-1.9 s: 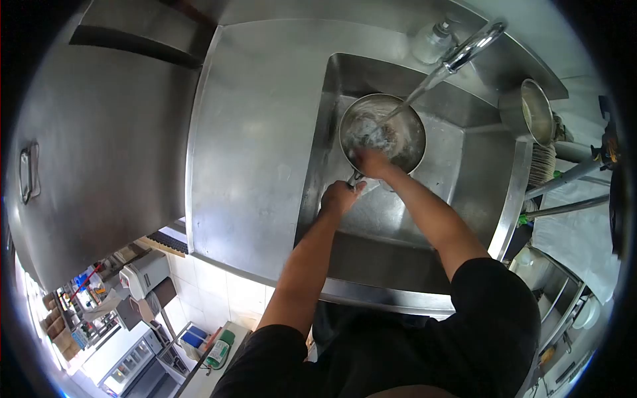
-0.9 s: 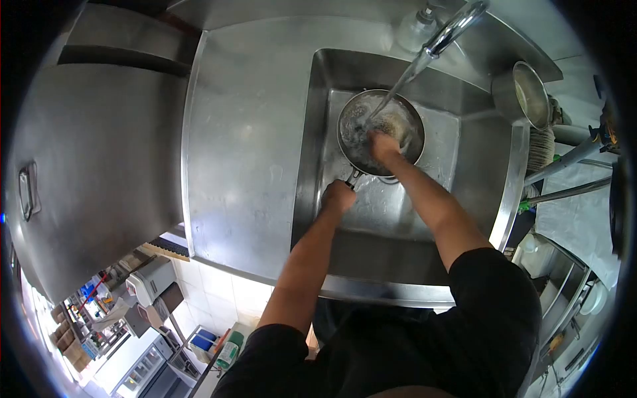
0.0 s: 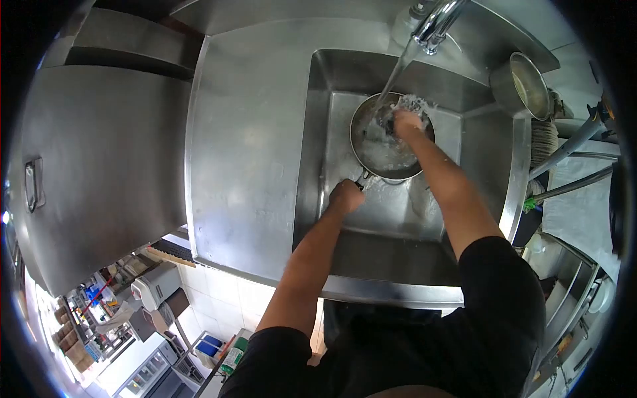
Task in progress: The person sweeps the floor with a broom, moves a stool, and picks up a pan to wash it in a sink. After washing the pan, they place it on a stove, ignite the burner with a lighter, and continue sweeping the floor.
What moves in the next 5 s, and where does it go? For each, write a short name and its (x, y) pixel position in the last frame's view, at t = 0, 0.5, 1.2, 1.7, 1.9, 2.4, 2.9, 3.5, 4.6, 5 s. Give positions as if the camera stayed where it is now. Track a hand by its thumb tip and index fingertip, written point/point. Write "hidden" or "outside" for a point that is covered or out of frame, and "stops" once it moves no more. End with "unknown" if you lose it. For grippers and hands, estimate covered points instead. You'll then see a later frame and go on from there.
metal frying pan with black handle: (392, 136) (404, 142) (359, 143) (392, 146) (383, 131) (430, 155) (409, 163) (421, 126) (365, 124) (351, 117)
blue-green scouring sponge: (394, 123) (420, 139) (523, 93) (523, 93) (523, 93) (523, 93) (523, 93) (523, 93) (520, 81) (426, 109)
left hand: (355, 197)/(353, 197) (384, 200)/(375, 203) (340, 241)/(331, 229) (371, 264)/(362, 266) (373, 256)/(362, 258) (395, 271)/(385, 268) (392, 265)/(384, 266) (387, 240)/(374, 236) (341, 244)/(330, 236) (334, 246)/(324, 240)
right hand: (393, 123)/(391, 116) (428, 149)/(431, 135) (509, 85)/(525, 74) (370, 137)/(379, 99) (365, 175)/(356, 142) (378, 90)/(374, 95) (440, 165)/(436, 157) (420, 180)/(437, 160) (518, 71)/(517, 70) (438, 115)/(439, 98)

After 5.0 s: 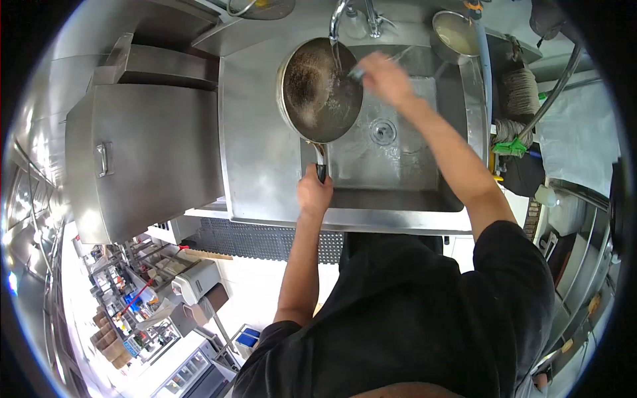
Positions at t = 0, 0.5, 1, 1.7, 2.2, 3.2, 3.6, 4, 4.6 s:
metal frying pan with black handle: (320, 91) (347, 111) (357, 129) (348, 127) (352, 124) (354, 109) (319, 95) (316, 101) (390, 100)
blue-green scouring sponge: (359, 73) (344, 154) (370, 87) (383, 119) (343, 154) (364, 127) (410, 81) (456, 36) (456, 36)
left hand: (326, 175)/(319, 172) (339, 189)/(332, 183) (356, 205)/(349, 201) (347, 205)/(342, 203) (348, 203)/(342, 200) (351, 186)/(343, 181) (316, 183)/(306, 176) (320, 187)/(312, 183) (382, 186)/(376, 185)
right hand: (373, 75)/(371, 64) (332, 144)/(332, 143) (371, 97)/(368, 92) (380, 133)/(379, 129) (346, 153)/(340, 149) (368, 120)/(365, 116) (425, 24)/(431, 14) (330, 54)/(324, 57) (390, 57)/(389, 50)

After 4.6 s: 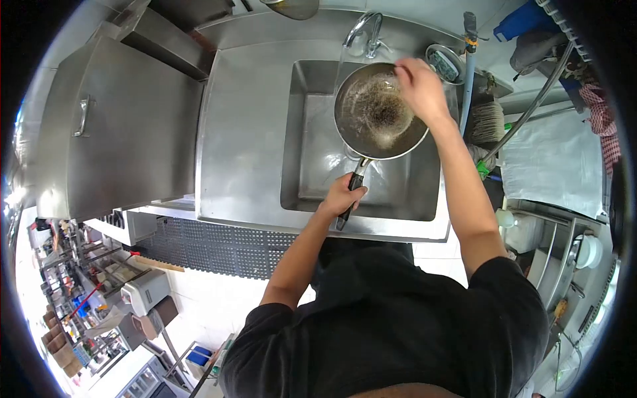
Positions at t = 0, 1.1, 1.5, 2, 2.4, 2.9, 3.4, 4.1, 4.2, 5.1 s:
metal frying pan with black handle: (382, 111) (364, 122) (363, 126) (351, 109) (342, 116) (356, 100) (355, 127) (290, 104) (282, 106) (328, 113)
left hand: (366, 189)/(359, 189) (347, 195)/(340, 192) (360, 197)/(356, 197) (341, 184)/(334, 182) (334, 185)/(328, 187) (341, 177)/(332, 174) (340, 197)/(336, 197) (267, 199)/(260, 194) (262, 201)/(255, 196) (329, 193)/(322, 193)
right hand: (399, 71)/(398, 65) (338, 91)/(332, 95) (371, 118)/(375, 125) (333, 135)/(335, 142) (385, 111)/(392, 101) (393, 119)/(404, 109) (395, 133)/(403, 130) (386, 79)/(395, 73) (389, 66)/(397, 58) (387, 69)/(393, 52)

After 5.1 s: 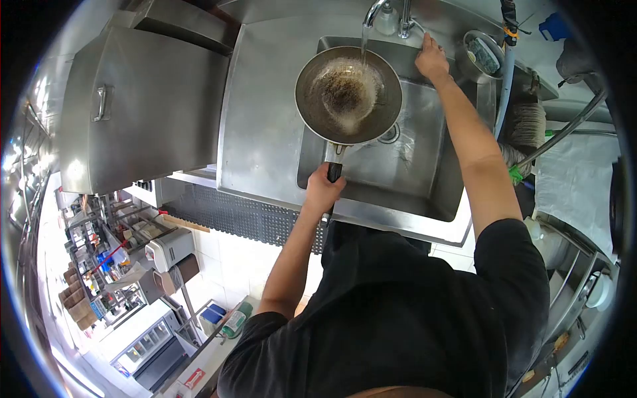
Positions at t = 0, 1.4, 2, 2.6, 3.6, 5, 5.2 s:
metal frying pan with black handle: (348, 96) (371, 83) (314, 85) (342, 88) (356, 92) (346, 98) (346, 98)
left hand: (342, 179)/(336, 178) (354, 166)/(347, 165) (292, 173)/(285, 166) (328, 172)/(321, 168) (350, 176)/(344, 177) (350, 176)/(345, 172) (350, 175)/(344, 170)

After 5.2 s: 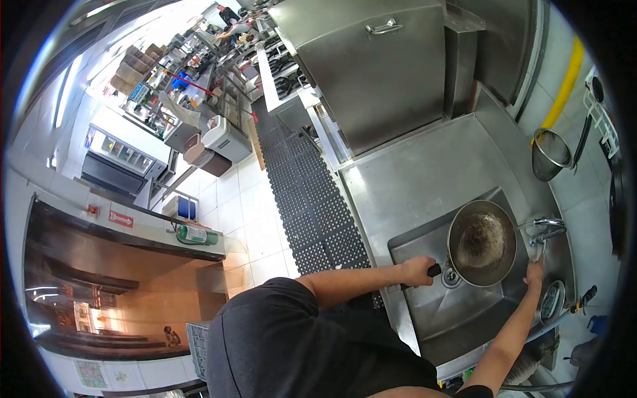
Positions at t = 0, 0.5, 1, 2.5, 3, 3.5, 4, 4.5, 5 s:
metal frying pan with black handle: (482, 243) (481, 243) (481, 250) (482, 247) (483, 248) (481, 251) (458, 253) (317, 223) (266, 161)
left hand: (429, 281)/(429, 274) (427, 279)/(430, 269) (432, 283)/(428, 279) (434, 284)/(430, 279) (435, 285)/(431, 280) (433, 290)/(430, 285) (390, 297)/(388, 291) (264, 268)/(264, 266) (242, 199)/(241, 201)
right hand: (531, 261)/(541, 251) (524, 269)/(530, 257) (531, 260)/(543, 253) (543, 253)/(542, 251) (555, 245)/(552, 244) (560, 242)/(557, 238) (490, 310)/(489, 306) (358, 289)/(360, 285) (352, 294)/(354, 297)

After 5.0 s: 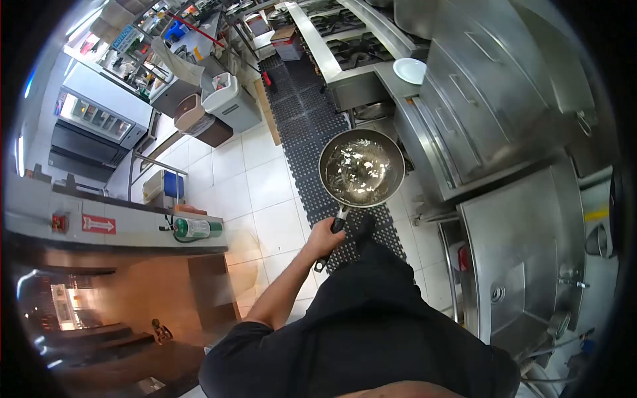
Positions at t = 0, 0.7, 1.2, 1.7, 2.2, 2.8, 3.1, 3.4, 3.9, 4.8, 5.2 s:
metal frying pan with black handle: (362, 168) (345, 50) (360, 40) stops
red and yellow utility lighter: hidden hidden hidden hidden hidden (145, 47) (145, 47) (145, 48) (143, 50) (242, 37) (293, 49)
left hand: (343, 231)/(336, 231) (329, 72)/(327, 75) (346, 54)/(342, 57) (360, 58)/(354, 61) (273, 119)/(272, 124) (199, 89)/(195, 93) (160, 56)/(155, 61) (147, 47)/(141, 55) (142, 52)/(141, 59) (238, 54)/(241, 51) (273, 59)/(273, 66)
right hand: (427, 318)/(427, 319) (407, 236)/(406, 239) (369, 215)/(369, 220) (388, 187)/(385, 191) (371, 157)/(370, 161) (290, 81)/(291, 83) (283, 71)/(283, 73) (285, 69)/(285, 71) (264, 88)/(265, 91) (234, 43)/(242, 36) (287, 54)/(292, 57)

